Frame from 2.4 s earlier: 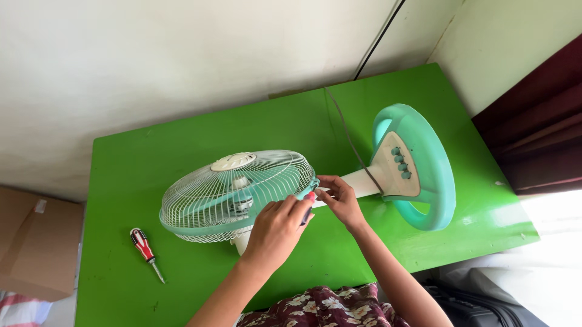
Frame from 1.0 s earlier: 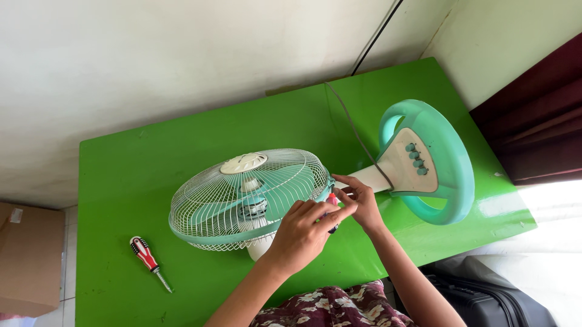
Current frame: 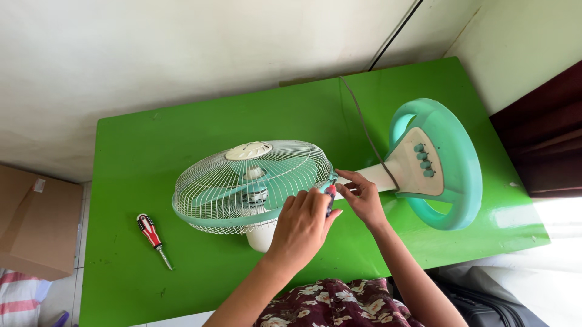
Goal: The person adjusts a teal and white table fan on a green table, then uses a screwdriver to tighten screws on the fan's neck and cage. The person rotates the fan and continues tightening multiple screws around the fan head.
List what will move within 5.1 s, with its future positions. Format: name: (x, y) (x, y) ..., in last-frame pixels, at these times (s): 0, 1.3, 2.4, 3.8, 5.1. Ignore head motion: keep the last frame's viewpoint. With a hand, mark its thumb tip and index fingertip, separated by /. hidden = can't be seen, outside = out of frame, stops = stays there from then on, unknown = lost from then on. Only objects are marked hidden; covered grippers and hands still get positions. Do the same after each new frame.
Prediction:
dark-handled screwdriver with red collar: (331, 193) (334, 197) (339, 192) (355, 196) (348, 193)
left hand: (337, 211)/(326, 196) (332, 225)/(334, 235) (343, 221)/(355, 201) (298, 220)/(292, 176) (296, 220)/(289, 181)
right hand: (338, 187)/(337, 171) (337, 190)/(336, 170) (337, 189)/(341, 168) (342, 215)/(358, 211) (341, 223)/(343, 202)

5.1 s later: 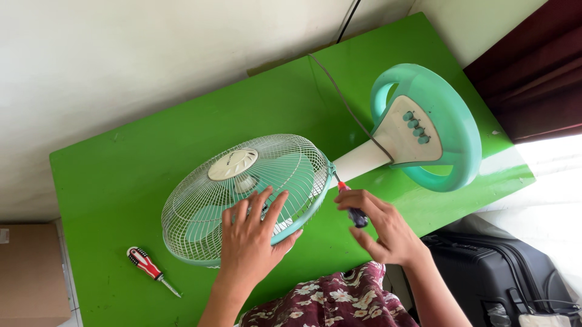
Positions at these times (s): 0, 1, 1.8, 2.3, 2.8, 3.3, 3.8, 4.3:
teal and white table fan: (322, 173) (321, 177) (318, 169) (314, 169) (315, 173) (315, 173) (302, 179) (300, 179)
dark-handled screwdriver with red collar: (347, 195) (353, 195) (337, 206) (337, 193) (335, 193) (325, 192) (317, 196) (330, 199)
left hand: (297, 232)/(281, 193) (297, 223)/(280, 187) (302, 231)/(283, 194) (300, 232)/(283, 195) (322, 235)/(325, 213) (321, 213)/(312, 200) (314, 228)/(317, 210) (339, 215)/(339, 210)
right hand: (347, 228)/(345, 207) (356, 226)/(352, 205) (331, 261)/(337, 236) (335, 232)/(346, 214) (310, 226)/(347, 208) (329, 220)/(333, 191) (315, 179)/(309, 167) (313, 180)/(309, 171)

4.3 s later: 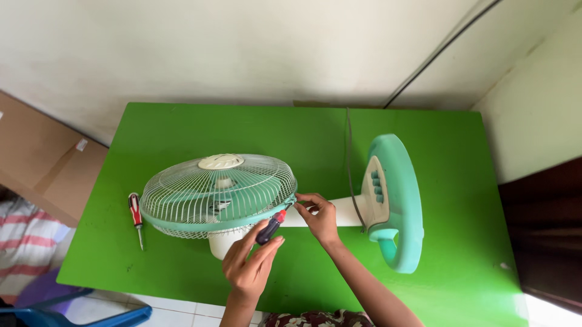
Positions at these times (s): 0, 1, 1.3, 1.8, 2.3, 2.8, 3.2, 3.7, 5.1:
teal and white table fan: (286, 200) (291, 196) (290, 195) (292, 197) (292, 196) (291, 198) (285, 195) (284, 194) (301, 209)
dark-handled screwdriver with red collar: (276, 221) (275, 217) (275, 216) (276, 220) (282, 214) (279, 213) (270, 212) (263, 209) (250, 290)
left hand: (279, 239)/(277, 234) (264, 227)/(255, 218) (263, 239)/(265, 222) (275, 229)/(258, 234) (274, 233)/(277, 219) (273, 234)/(272, 231) (263, 226)/(263, 215) (256, 217)/(254, 213) (239, 309)/(238, 300)
right hand: (296, 206)/(297, 197) (303, 199)/(304, 193) (303, 199)/(304, 192) (304, 200)/(305, 193) (305, 200)/(305, 191) (305, 201)/(307, 191) (300, 203)/(304, 190) (293, 203)/(296, 194) (271, 268)/(272, 269)

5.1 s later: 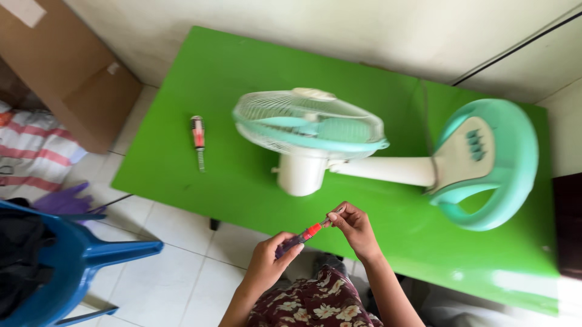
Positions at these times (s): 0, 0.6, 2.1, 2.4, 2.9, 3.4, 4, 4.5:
teal and white table fan: (378, 160) (378, 160) (365, 147) (368, 144) (370, 144) (378, 140) (374, 143) (364, 141)
dark-handled screwdriver with red collar: (309, 233) (254, 227) (339, 170) (323, 168) (396, 177) (385, 175) (344, 178) (333, 179)
left hand: (301, 248)/(297, 240) (246, 245)/(251, 238) (256, 107)/(267, 107) (258, 104)/(269, 105) (278, 156)/(283, 121) (293, 160)/(291, 122) (299, 166)/(296, 127) (292, 169)/(292, 128)
right hand: (331, 216)/(330, 218) (259, 220)/(256, 215) (340, 151)/(357, 144) (324, 150)/(346, 141) (380, 166)/(388, 152) (370, 160)/(372, 151) (329, 165)/(332, 152) (316, 172)/(332, 157)

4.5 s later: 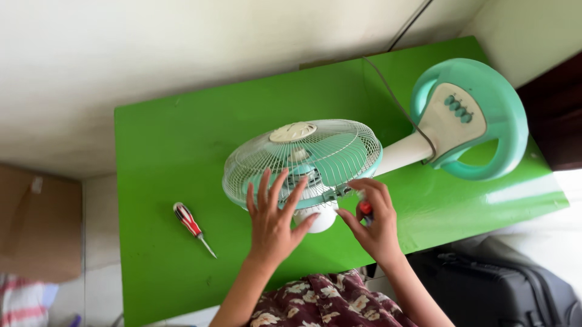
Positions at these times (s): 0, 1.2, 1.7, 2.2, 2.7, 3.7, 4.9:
dark-handled screwdriver with red collar: (366, 209) (285, 213) (290, 221) (292, 221) (291, 216) (292, 214) (294, 209)
left hand: (319, 217)/(302, 181) (275, 225)/(267, 215) (285, 234)/(267, 227) (289, 235)/(263, 227) (292, 227)/(272, 216) (285, 212)/(271, 218) (294, 215)/(263, 210)
right hand: (345, 209)/(352, 188) (341, 197)/(337, 180) (343, 200)/(341, 184) (346, 196)/(352, 185) (347, 195)/(353, 184) (347, 194)/(356, 184) (349, 190)/(359, 181)

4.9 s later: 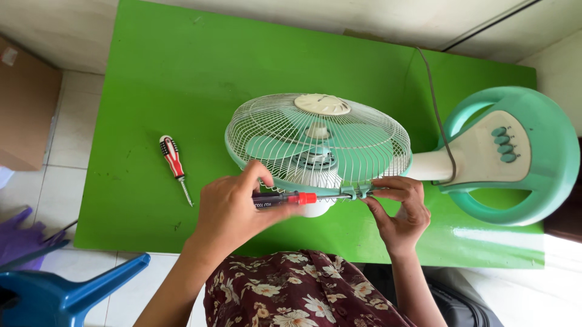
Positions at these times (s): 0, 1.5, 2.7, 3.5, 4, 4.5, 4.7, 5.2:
dark-handled screwdriver with red collar: (300, 199) (312, 194) (306, 190) (303, 193) (298, 192) (296, 196) stops
left hand: (298, 206)/(266, 188) (294, 209)/(284, 187) (285, 202)/(273, 181) (286, 196)/(271, 190) (283, 204)/(265, 191) (288, 213)/(270, 185) (277, 205)/(266, 192) (281, 211)/(267, 188)
right hand: (362, 196)/(377, 192) (384, 190)/(398, 182) (373, 189)/(381, 175) (367, 192)/(377, 187) (361, 196)/(373, 186) (357, 197)/(369, 186) (357, 197)/(382, 179) (357, 199)/(371, 189)

